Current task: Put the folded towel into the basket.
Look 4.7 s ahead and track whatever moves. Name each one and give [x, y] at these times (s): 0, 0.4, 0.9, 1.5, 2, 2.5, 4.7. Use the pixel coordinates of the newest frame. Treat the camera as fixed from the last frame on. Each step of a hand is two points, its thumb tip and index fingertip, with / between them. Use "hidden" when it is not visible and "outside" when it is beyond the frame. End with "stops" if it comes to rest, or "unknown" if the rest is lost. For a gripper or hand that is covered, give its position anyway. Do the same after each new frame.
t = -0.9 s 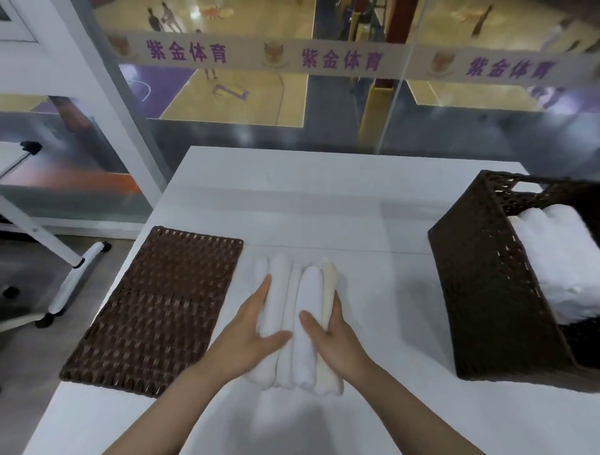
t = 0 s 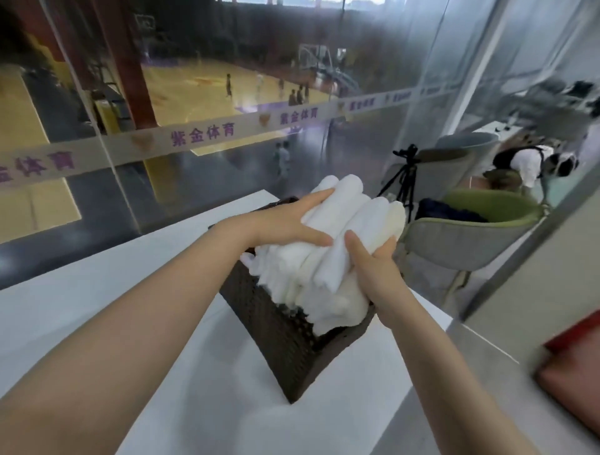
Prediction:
bundle of folded white towels: [328, 251] [338, 266] [347, 284] [337, 311] [335, 317] stops
left hand: [337, 238]/[338, 188] [338, 249]/[340, 220] [347, 267]/[335, 248] [333, 307]/[330, 282] [342, 284]/[329, 288] [336, 292]/[325, 295] [355, 287]/[342, 294]
right hand: [349, 229]/[388, 228] [341, 241]/[383, 245] [348, 264]/[391, 261] [346, 313]/[368, 297] [346, 320]/[356, 300] [345, 329]/[350, 306] [342, 327]/[350, 301]

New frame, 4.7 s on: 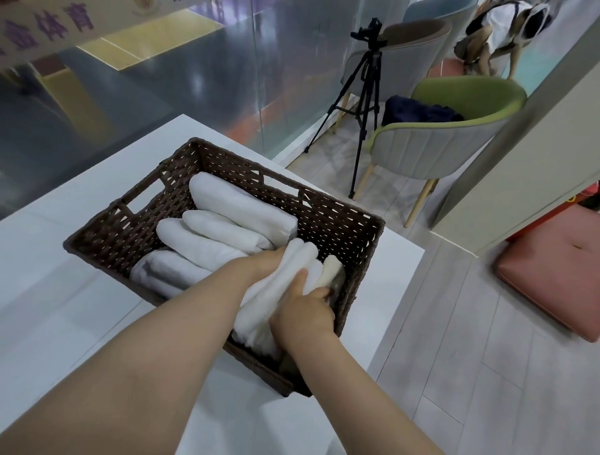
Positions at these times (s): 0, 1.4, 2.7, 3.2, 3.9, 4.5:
bundle of folded white towels: [284, 298] hidden hidden [263, 364] hidden hidden
brown woven basket lid: hidden outside outside outside [247, 270] [265, 249]
left hand: [305, 253]/[292, 257] outside outside outside [210, 376]/[215, 392] [236, 344]/[245, 356]
right hand: [292, 311]/[301, 271] outside outside [117, 434]/[115, 427] [352, 213]/[348, 229] [364, 207]/[348, 200]

